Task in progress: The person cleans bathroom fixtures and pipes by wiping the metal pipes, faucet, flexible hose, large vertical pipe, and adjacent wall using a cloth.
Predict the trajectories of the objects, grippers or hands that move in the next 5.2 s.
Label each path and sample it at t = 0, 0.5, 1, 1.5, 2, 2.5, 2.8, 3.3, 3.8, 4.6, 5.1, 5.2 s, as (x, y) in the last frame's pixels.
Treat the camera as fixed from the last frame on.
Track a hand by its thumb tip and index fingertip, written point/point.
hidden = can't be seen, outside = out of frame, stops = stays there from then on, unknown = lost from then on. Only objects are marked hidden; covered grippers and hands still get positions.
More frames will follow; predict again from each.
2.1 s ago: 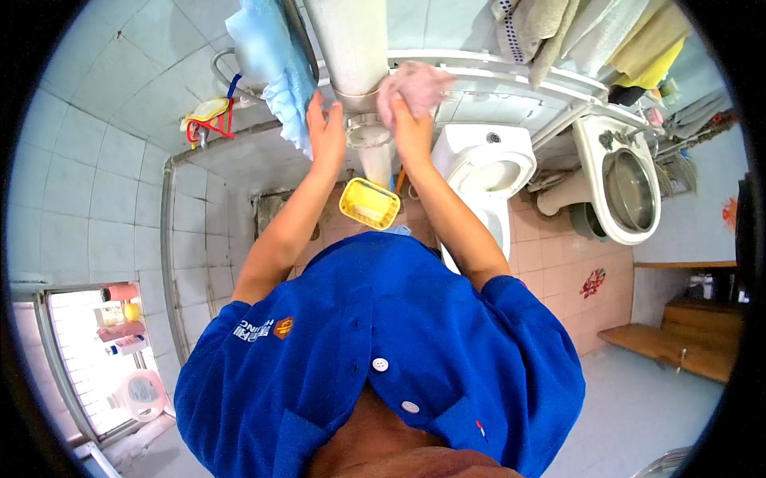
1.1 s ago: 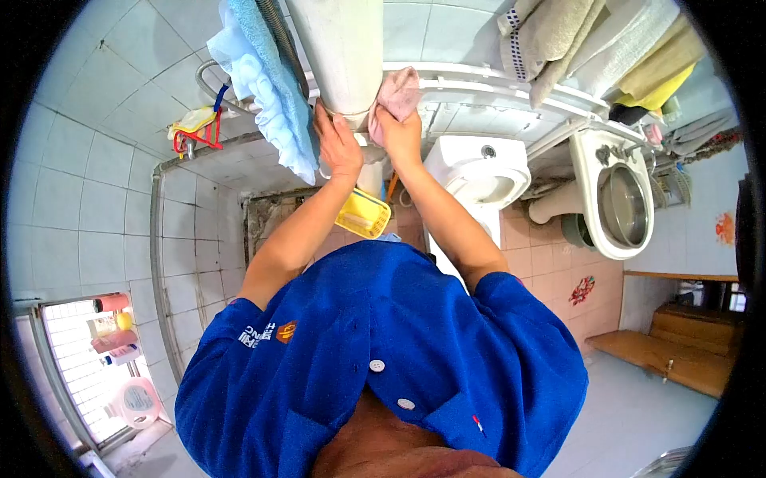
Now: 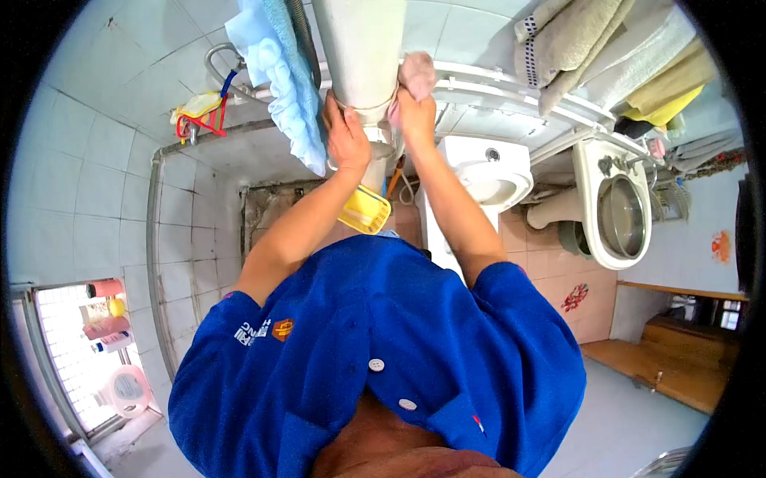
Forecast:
pink cleaning cloth: (415, 78) (348, 122) (335, 109) (347, 112) (332, 102) (444, 112) (394, 99) (411, 108) (391, 96) (394, 80) (422, 42) (417, 55)
left hand: (352, 109)/(328, 93) (325, 126)/(334, 113) (317, 131)/(324, 113) (338, 104)/(332, 93) (325, 86)/(320, 75) (380, 130)/(371, 105) (397, 66)/(379, 34) (396, 52)/(396, 25) (389, 52)/(391, 24) (392, 52)/(388, 24) stops
right hand: (394, 91)/(395, 83) (336, 142)/(340, 125) (320, 144)/(319, 123) (352, 164)/(354, 146) (350, 162)/(359, 137) (445, 109)/(452, 94) (393, 88)/(400, 82) (399, 96)/(395, 77) (385, 85)/(382, 71) (378, 68)/(370, 70) (420, 8)/outside (396, 16)/outside

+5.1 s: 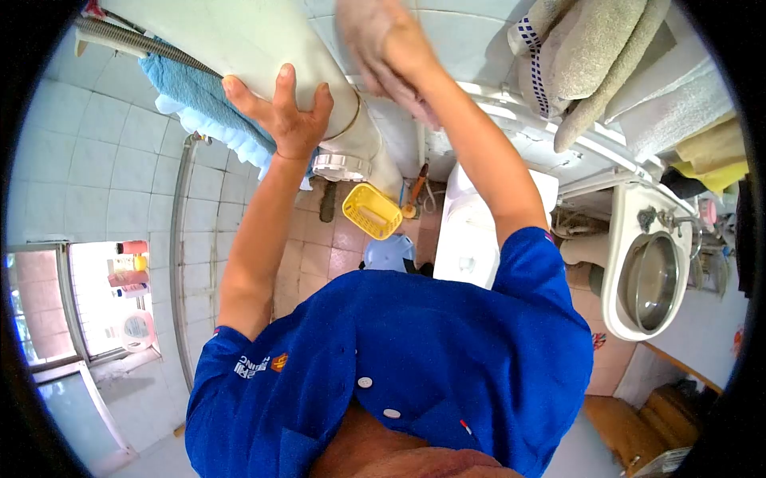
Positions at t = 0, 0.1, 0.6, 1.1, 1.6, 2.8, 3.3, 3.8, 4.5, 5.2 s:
pink cleaning cloth: (381, 62) (375, 78) (384, 109) (422, 97) (432, 98) (470, 99) (472, 100) (386, 120) (391, 113) (415, 117)
left hand: (326, 86)/(292, 69) (326, 86)/(291, 70) (323, 87)/(291, 70) (327, 86)/(296, 68) (343, 135)/(341, 119) (365, 183)/(362, 176) (363, 192)/(366, 177) (364, 187)/(365, 177) stops
right hand: (371, 22)/(359, 0) (345, 36)/(323, 18) (331, 84)/(320, 80) (410, 97)/(386, 84) (414, 95)/(396, 84) (434, 98)/(428, 83) (470, 95)/(466, 81) (361, 95)/(346, 90) (379, 117)/(369, 109) (371, 104)/(358, 97)

